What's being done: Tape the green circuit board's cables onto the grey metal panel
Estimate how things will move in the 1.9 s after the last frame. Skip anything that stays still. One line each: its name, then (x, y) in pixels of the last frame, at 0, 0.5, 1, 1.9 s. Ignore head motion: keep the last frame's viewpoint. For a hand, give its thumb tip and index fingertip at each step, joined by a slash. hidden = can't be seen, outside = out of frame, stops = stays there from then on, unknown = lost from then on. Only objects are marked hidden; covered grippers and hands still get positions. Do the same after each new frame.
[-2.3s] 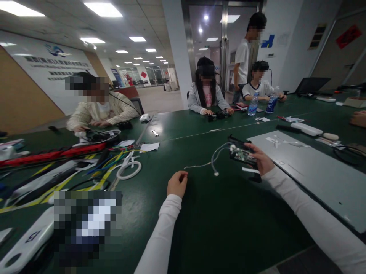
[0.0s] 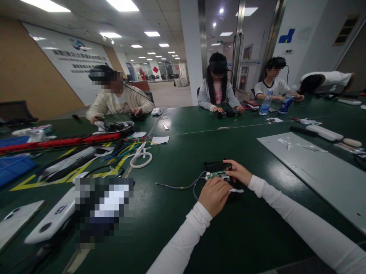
white flat ribbon cable: (235, 190) (218, 169) (152, 169) (153, 171)
left hand: (228, 192)/(233, 190) (208, 176)/(211, 172) (150, 174)/(147, 172) (153, 177)/(149, 177)

